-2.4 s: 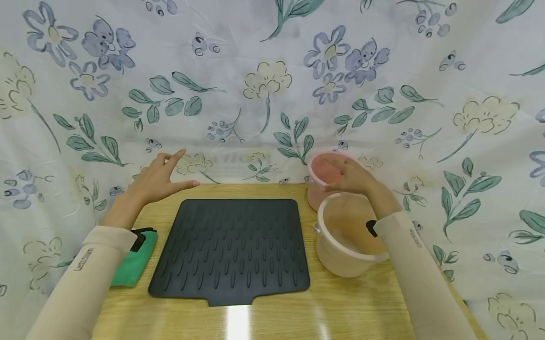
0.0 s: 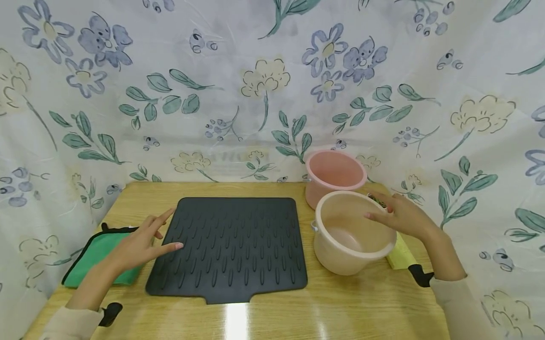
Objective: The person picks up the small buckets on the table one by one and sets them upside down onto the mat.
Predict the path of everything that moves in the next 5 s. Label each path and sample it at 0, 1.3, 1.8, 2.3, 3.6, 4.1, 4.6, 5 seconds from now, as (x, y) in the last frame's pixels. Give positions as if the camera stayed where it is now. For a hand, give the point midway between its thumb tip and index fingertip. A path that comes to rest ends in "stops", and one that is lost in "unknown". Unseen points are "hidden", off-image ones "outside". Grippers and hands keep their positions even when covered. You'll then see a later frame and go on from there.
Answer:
cream plastic bucket: (353, 233) (353, 233) (353, 233) (352, 233) (346, 226) (338, 226) (328, 227) (320, 225)
left hand: (172, 225) (170, 257) (172, 264) (173, 269) stops
right hand: (362, 204) (383, 219) (383, 219) (382, 221) (386, 233) (376, 235) (365, 237) (355, 239)

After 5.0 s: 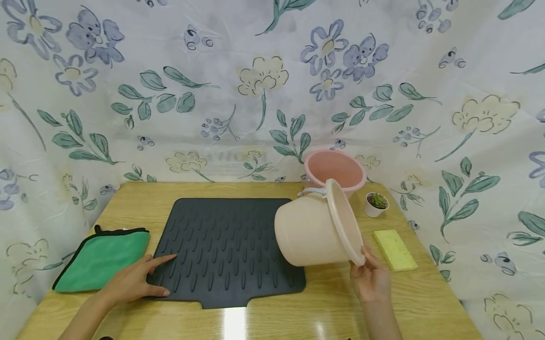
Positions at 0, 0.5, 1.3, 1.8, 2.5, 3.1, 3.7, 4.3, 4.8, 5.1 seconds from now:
cream plastic bucket: (319, 228) (308, 226) (294, 230) (285, 234) (280, 236) (277, 237) (274, 239) (267, 244) (259, 248) (254, 251)
left hand: (168, 274) (169, 274) (169, 274) (171, 265) (190, 247) (204, 238) (212, 234) (215, 229) (211, 232) unknown
right hand: (355, 242) (343, 240) (327, 243) (318, 246) (314, 251) (310, 257) (306, 258) (299, 262) (293, 262) (289, 258)

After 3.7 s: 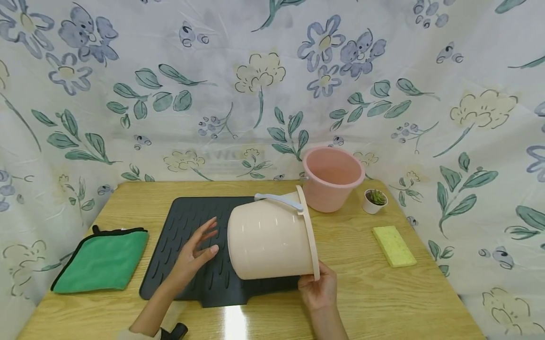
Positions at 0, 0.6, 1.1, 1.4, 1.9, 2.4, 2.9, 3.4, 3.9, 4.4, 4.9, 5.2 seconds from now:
cream plastic bucket: (272, 237) (266, 242) (258, 246) (253, 249) (249, 251) (242, 247) (236, 239) (227, 239) (218, 245) (210, 245) (204, 245) (199, 242)
right hand: (305, 255) (298, 260) (292, 260) (288, 256) (285, 255) (280, 251) (285, 248) (295, 247) (306, 246) (314, 239) (322, 229) (328, 227)

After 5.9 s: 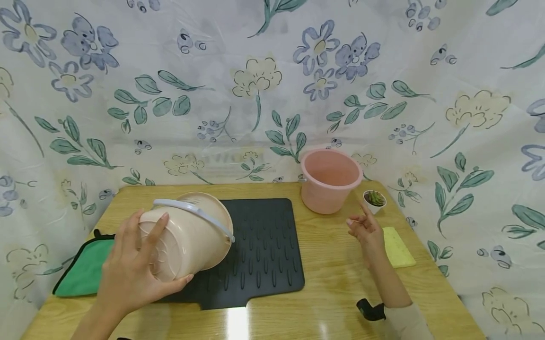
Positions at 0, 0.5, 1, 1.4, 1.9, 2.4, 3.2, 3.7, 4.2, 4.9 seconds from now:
cream plastic bucket: (186, 237) (178, 236) (175, 237) (174, 238) (175, 238) (176, 238) (179, 236) stops
left hand: (171, 247) (166, 245) (165, 244) (165, 243) (167, 239) (171, 226) (178, 215) (184, 208) (189, 205) (188, 205)
right hand: (350, 209) (359, 197) (358, 189) (358, 186) (359, 178) (355, 177) (354, 177) stops

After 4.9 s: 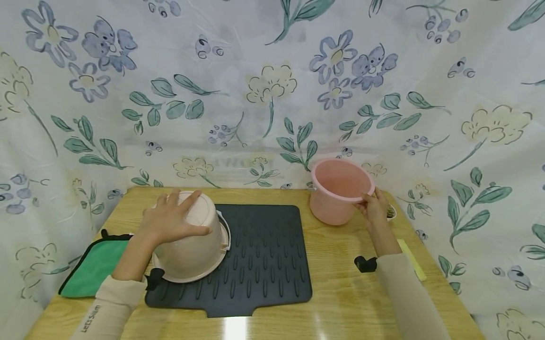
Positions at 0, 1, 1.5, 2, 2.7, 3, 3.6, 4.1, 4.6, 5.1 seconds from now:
pink plastic bucket: (340, 192) (341, 198) (343, 200) (343, 204) (337, 211) (334, 213) (328, 217) (323, 221) (318, 225) (315, 227)
right hand: (363, 188) (368, 201) (372, 207) (374, 213) (371, 218) (369, 219) (366, 225) (362, 232) (355, 237) (352, 240)

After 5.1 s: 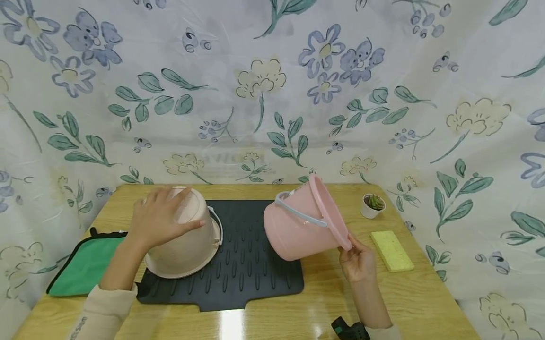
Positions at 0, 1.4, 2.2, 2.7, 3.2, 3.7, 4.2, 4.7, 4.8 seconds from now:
pink plastic bucket: (306, 221) (301, 225) (292, 234) (289, 235) (287, 234) (281, 234) (279, 232) (274, 233) (274, 233)
left hand: (191, 205) (229, 229) (237, 240) (239, 242) (237, 236) (231, 229) (229, 226) stops
right hand: (342, 233) (337, 240) (327, 248) (323, 250) (321, 251) (315, 249) (312, 258) (305, 262) (305, 262)

